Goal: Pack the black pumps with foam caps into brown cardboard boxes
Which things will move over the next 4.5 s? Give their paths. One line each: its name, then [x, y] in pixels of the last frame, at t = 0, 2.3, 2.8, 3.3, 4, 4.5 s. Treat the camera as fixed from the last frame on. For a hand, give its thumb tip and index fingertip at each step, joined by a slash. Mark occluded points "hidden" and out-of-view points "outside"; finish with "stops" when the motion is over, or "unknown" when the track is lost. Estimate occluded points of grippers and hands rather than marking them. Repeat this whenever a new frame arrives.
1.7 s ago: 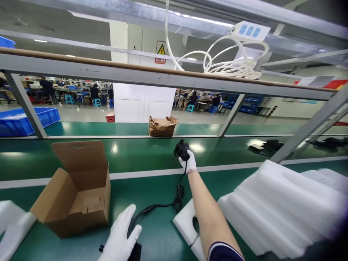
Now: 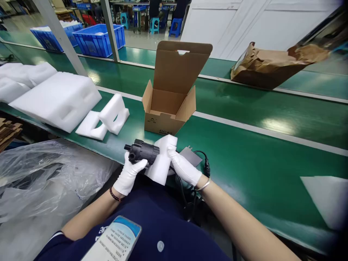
black pump with cable: [142, 152] [144, 148] [148, 145] [153, 152] [153, 158] [156, 148]
white foam cap: [162, 159] [166, 140] [164, 137] [170, 151] [173, 156] [174, 144]
white foam cap: [114, 114] hidden [137, 153] [138, 152] [138, 158] [136, 154]
right hand: [167, 143]/[157, 148] [144, 158]/[143, 159] [151, 156]/[148, 157] [179, 123]/[177, 119] [215, 129]/[197, 131] [134, 168]/[150, 147]

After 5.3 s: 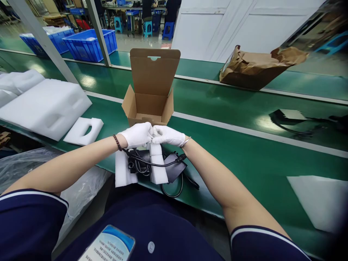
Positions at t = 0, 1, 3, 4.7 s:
black pump with cable: [139, 162] [139, 164] [149, 98] [150, 106]
black power adapter with cord: [175, 167] [175, 167] [175, 167] [197, 63]
white foam cap: [158, 164] [157, 165] [164, 93] [160, 104]
white foam cap: [123, 167] [122, 168] [134, 94] [137, 107]
left hand: [148, 140]/[150, 136] [154, 151]/[150, 146] [135, 102]/[137, 94] [151, 123]/[158, 104]
right hand: [152, 143]/[157, 135] [159, 144]/[152, 139] [169, 85]/[168, 85] [187, 77]/[199, 66]

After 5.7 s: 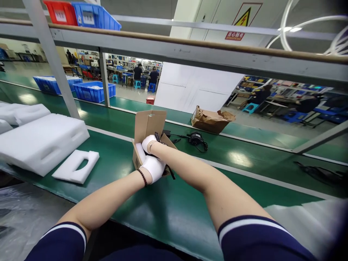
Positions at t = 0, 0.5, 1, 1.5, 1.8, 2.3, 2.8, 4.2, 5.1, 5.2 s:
black power adapter with cord: [160, 151] [161, 155] [162, 159] [163, 162] [158, 160] [153, 157] [142, 154] [141, 152] [143, 150] [146, 158]
brown cardboard box: [150, 152] [150, 152] [150, 152] [150, 152] [150, 152] [150, 152] [150, 152] [150, 152] [148, 144] [149, 148]

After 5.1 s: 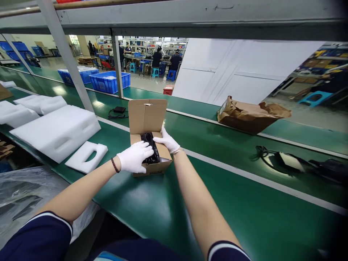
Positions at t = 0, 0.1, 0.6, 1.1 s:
black power adapter with cord: [151, 149] [152, 159] hidden hidden
brown cardboard box: [150, 149] [151, 153] [151, 160] [151, 160]
left hand: [145, 168]/[152, 157] [147, 169]/[154, 156] [143, 158]/[133, 143] [144, 172]/[143, 159]

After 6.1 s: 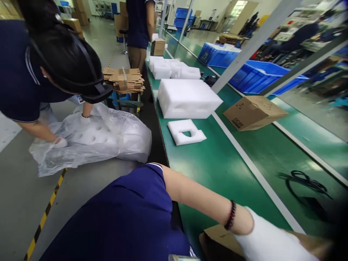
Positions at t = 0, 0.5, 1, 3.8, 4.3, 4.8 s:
brown cardboard box: hidden [266, 219] outside [287, 165] stops
white foam cap: [186, 132] [186, 132] [186, 132] [194, 130] [212, 149] [212, 149]

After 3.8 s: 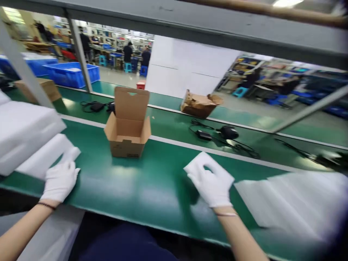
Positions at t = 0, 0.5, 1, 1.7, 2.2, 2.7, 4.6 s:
white foam cap: [49, 156] [79, 153] stops
white foam cap: [209, 172] [213, 190] [213, 190] [213, 190] [213, 190] [213, 190] [154, 171]
black pump with cable: [229, 133] [229, 133] [229, 133] [229, 133] [208, 122] [206, 104] [137, 167]
black power adapter with cord: [204, 136] [204, 136] [196, 130] [166, 184] [164, 187] stops
left hand: [78, 168]/[73, 169] [121, 141]/[129, 135] [120, 158]/[129, 151] [132, 144]/[130, 132] unknown
right hand: [194, 178]/[202, 171] [186, 142]/[189, 138] [184, 121]/[185, 125] [171, 177]/[172, 173] [204, 124]/[209, 125] [205, 109]/[198, 110] [149, 160]/[155, 153]

